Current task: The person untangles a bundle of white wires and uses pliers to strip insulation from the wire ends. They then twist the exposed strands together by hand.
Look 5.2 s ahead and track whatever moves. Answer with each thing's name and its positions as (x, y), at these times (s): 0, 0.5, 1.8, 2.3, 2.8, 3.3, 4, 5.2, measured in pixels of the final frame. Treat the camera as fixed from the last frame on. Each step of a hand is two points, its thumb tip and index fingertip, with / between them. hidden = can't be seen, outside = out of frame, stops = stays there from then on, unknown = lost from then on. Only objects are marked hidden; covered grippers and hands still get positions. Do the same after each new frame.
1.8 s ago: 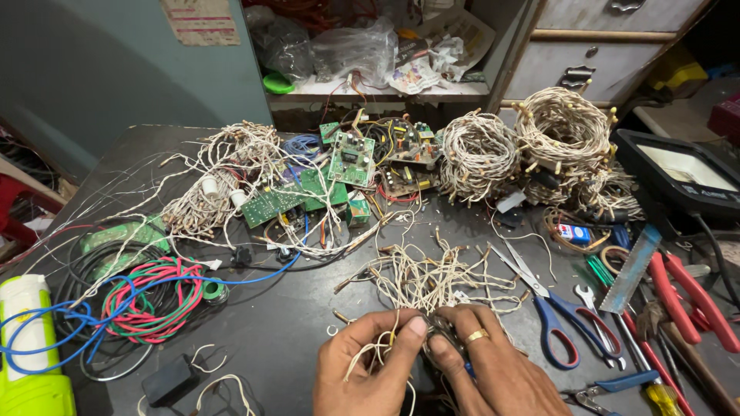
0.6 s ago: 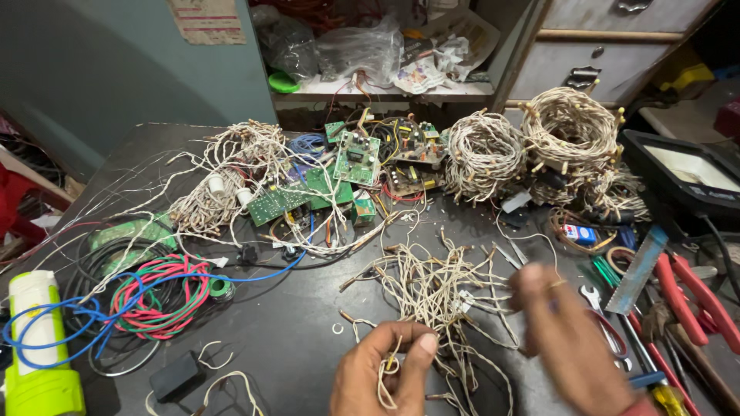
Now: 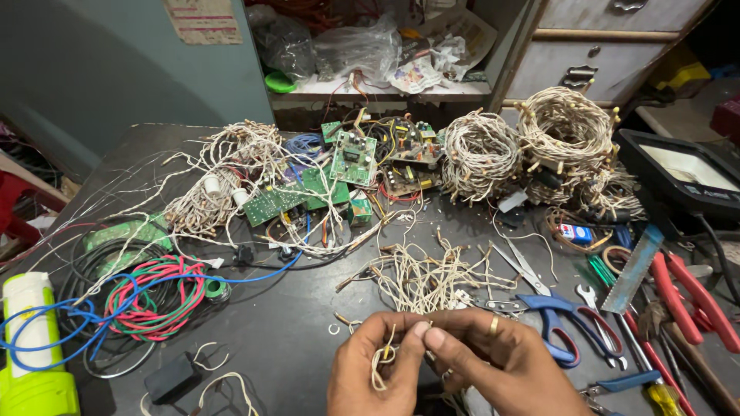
left hand: (420, 331)/(421, 326) (420, 330)/(414, 328) (442, 371)/(427, 312) (418, 321)/(420, 314) (426, 318)/(427, 308) (424, 321)/(429, 309) (423, 320)/(428, 313) (435, 331)/(433, 316)
right hand: (438, 343)/(427, 330) (443, 330)/(429, 327) (444, 357)/(434, 339) (454, 331)/(455, 304) (457, 334)/(447, 313) (453, 335)/(444, 317) (448, 339)/(441, 319) (460, 336)/(459, 319)

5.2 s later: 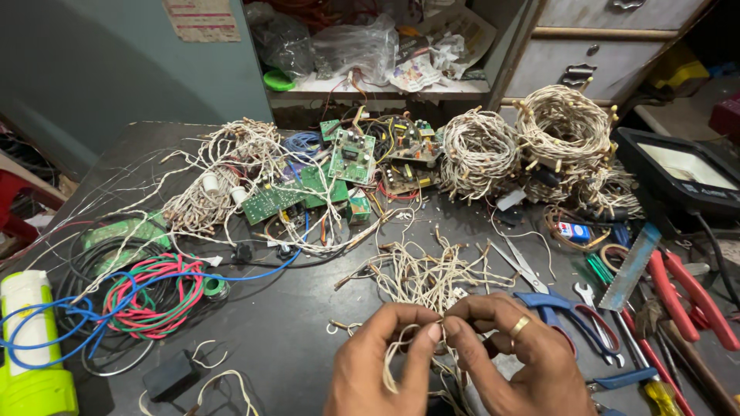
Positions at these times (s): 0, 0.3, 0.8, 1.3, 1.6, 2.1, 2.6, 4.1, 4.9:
left hand: (432, 329)/(430, 314) (409, 322)/(412, 312) (422, 328)/(423, 320) (421, 326)/(421, 316) (432, 335)/(435, 325) (428, 330)/(430, 319) (452, 359)/(443, 333) (266, 285)/(263, 273) (385, 296)/(404, 302)
right hand: (457, 333)/(457, 317) (460, 330)/(448, 315) (456, 336)/(459, 321) (450, 344)/(448, 314) (457, 330)/(462, 325) (482, 321)/(470, 310) (470, 325)/(474, 318) (442, 348)/(446, 340) (437, 347)/(436, 326)

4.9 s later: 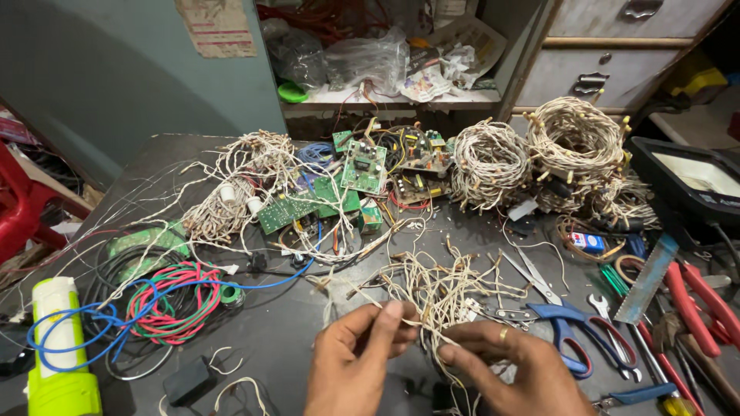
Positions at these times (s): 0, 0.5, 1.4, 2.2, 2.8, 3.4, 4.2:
left hand: (396, 305)/(415, 311) (374, 295)/(393, 294) (437, 333)/(433, 307) (432, 332)/(430, 303) (432, 333)/(430, 302) (432, 332)/(422, 291) (431, 339)/(423, 290)
right hand: (448, 357)/(447, 336) (459, 348)/(454, 335) (473, 331)/(465, 318) (472, 331)/(465, 317) (474, 334)/(469, 320) (470, 348)/(468, 328) (471, 356)/(469, 334)

